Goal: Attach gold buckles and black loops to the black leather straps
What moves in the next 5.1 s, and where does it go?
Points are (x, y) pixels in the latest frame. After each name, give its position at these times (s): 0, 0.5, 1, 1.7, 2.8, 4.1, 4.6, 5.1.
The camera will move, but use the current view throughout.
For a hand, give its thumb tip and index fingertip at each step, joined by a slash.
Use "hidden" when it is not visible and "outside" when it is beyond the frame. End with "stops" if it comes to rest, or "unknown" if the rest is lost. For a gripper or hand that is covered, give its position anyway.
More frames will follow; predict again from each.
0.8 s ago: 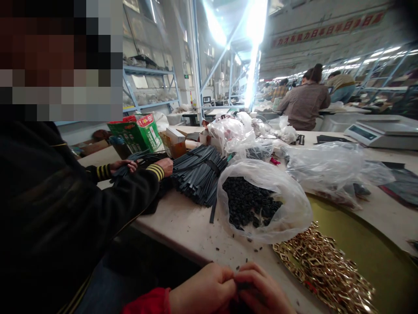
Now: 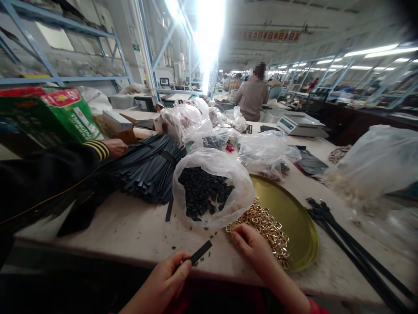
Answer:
black leather strap: (199, 254) (203, 256) (200, 251) (193, 245) (194, 264) (201, 260) (205, 271) (192, 233)
gold buckle: hidden hidden hidden (200, 258) (204, 252) (191, 268) (194, 277) hidden
left hand: (195, 262)/(195, 271) (197, 267)/(199, 279) (206, 260)/(204, 265) (197, 255)/(198, 261) (190, 278)/(190, 295) (197, 273)/(190, 282) (200, 284)/(191, 295) (190, 239)/(191, 246)
right hand: (228, 236)/(228, 240) (235, 230)/(237, 234) (202, 256)/(208, 265) (199, 252)/(203, 263) (207, 251)/(205, 253) (197, 269)/(199, 273) (195, 281)/(200, 285) (212, 210)/(211, 213)

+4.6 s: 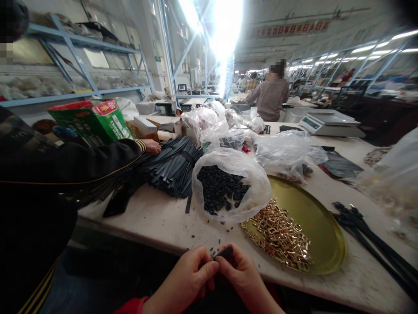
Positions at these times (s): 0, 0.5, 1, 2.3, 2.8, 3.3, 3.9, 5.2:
black leather strap: (223, 253) (211, 222) (211, 226) (206, 252) (211, 256) (211, 274) (220, 285) (198, 224)
gold buckle: (214, 256) hidden hidden (217, 251) hidden hidden hidden (228, 232)
small black loop: hidden hidden (216, 223) (215, 255) (216, 257) (213, 275) (221, 285) (223, 229)
left hand: (219, 262)/(211, 271) (209, 226)/(210, 233) (213, 228)/(213, 239) (215, 253)/(212, 253) (217, 264)/(219, 256) (219, 283)/(222, 268) (219, 289)/(218, 307) (189, 194)/(185, 198)
right hand: (215, 259)/(219, 265) (229, 205)/(228, 208) (218, 222)/(221, 230) (217, 252)/(223, 257) (217, 250)/(218, 255) (217, 270)/(220, 273) (226, 278)/(221, 282) (224, 230)/(224, 223)

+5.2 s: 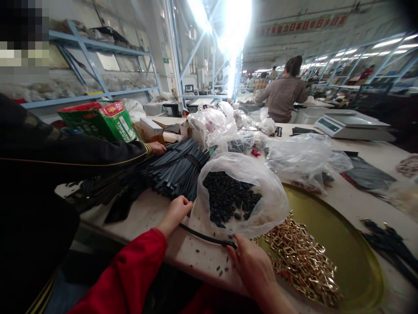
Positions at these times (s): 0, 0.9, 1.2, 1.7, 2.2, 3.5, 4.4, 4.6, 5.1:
black leather strap: (190, 210) (196, 242) (200, 238) (220, 246) (225, 259) (223, 280) (229, 260) (228, 262) (228, 265)
small black loop: hidden hidden hidden (231, 240) (226, 263) (224, 279) (235, 253) stops
left hand: (194, 202)/(190, 207) (204, 228)/(209, 227) (208, 231)/(213, 229) (215, 258)/(223, 257) (216, 266)/(219, 283) (223, 288)/(222, 306) (224, 271)/(226, 248) (223, 282)/(233, 257) (229, 272)/(231, 268)
right hand: (232, 246)/(233, 237) (239, 214)/(239, 217) (238, 214)/(236, 217) (234, 242)/(232, 235) (225, 265)/(223, 263) (227, 289)/(227, 281) (263, 239)/(257, 236) (259, 237)/(255, 236) (263, 239)/(257, 235)

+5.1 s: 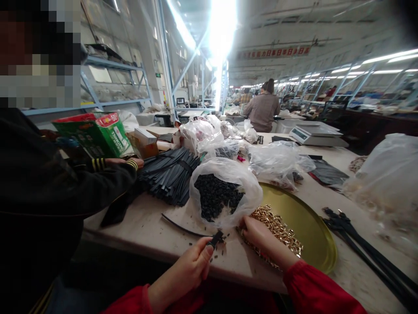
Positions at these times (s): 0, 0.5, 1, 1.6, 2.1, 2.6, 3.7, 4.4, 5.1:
black leather strap: (214, 242) (213, 235) (208, 236) (207, 248) (211, 259) (213, 250) (222, 256) (219, 248) (218, 251)
gold buckle: hidden (224, 237) (214, 243) (216, 254) (213, 258) (220, 242) (212, 259) (213, 255) (208, 245)
left hand: (215, 246)/(218, 248) (221, 238)/(218, 242) (214, 240)/(215, 244) (213, 256)/(217, 256) (213, 263)/(215, 278) (209, 255)/(210, 268) (217, 265)/(212, 271) (219, 260)/(213, 266) (210, 249)/(206, 259)
right hand: (247, 229)/(242, 227) (225, 235)/(229, 236) (217, 253)/(215, 229) (214, 264)/(211, 246) (216, 255)/(218, 256) (222, 241)/(223, 239) (215, 259)/(215, 267) (218, 247)/(215, 257) (212, 253)/(216, 257)

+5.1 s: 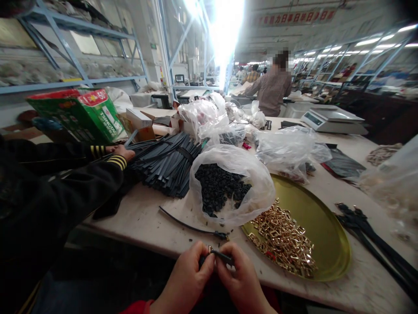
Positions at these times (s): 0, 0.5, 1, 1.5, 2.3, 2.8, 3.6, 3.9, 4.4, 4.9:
black leather strap: (222, 256) (215, 231) (211, 229) (209, 240) (210, 263) (211, 270) (213, 264) (217, 258) (224, 264) (212, 284)
gold buckle: (210, 249) hidden hidden hidden hidden hidden (208, 267) (212, 258) (216, 263) hidden
small black loop: hidden hidden hidden (217, 239) (215, 261) (217, 266) (214, 264) (216, 259) (221, 264) (217, 285)
left hand: (213, 255)/(208, 266) (212, 237)/(215, 241) (209, 232)/(207, 236) (206, 242)/(207, 251) (208, 269)/(210, 278) (211, 276)/(213, 287) (212, 272)/(218, 263) (210, 263)/(213, 249) (214, 264)/(213, 278) (215, 284)/(215, 282)
right hand: (215, 259)/(219, 264) (227, 210)/(224, 213) (225, 199)/(223, 200) (219, 241)/(221, 246) (216, 256)/(218, 263) (220, 263)/(220, 263) (218, 266)/(216, 263) (219, 258)/(217, 257) (232, 255)/(220, 261) (222, 279)/(231, 283)

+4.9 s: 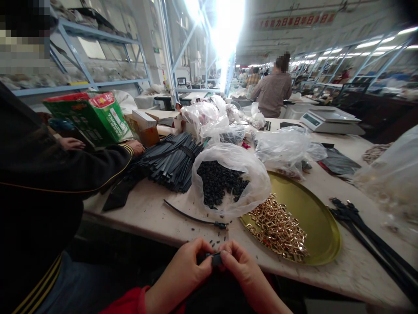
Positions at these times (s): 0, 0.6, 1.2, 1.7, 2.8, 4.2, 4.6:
black leather strap: (212, 259) (220, 260) (222, 263) (224, 264) (223, 275) stops
small black loop: (216, 260) (217, 261) (220, 263) hidden (223, 277) hidden hidden
left hand: (215, 259)/(214, 259) (217, 263)/(221, 260) (217, 265)/(213, 281) (220, 267)/(216, 284) (222, 272)/(222, 289) (215, 275)/(217, 284) (217, 273)/(221, 291)
right hand: (220, 253)/(229, 260) (220, 256)/(222, 261) (223, 263)/(222, 267) (227, 271)/(218, 263) (227, 274)/(217, 265) (233, 273)/(227, 276) (227, 276)/(224, 282)

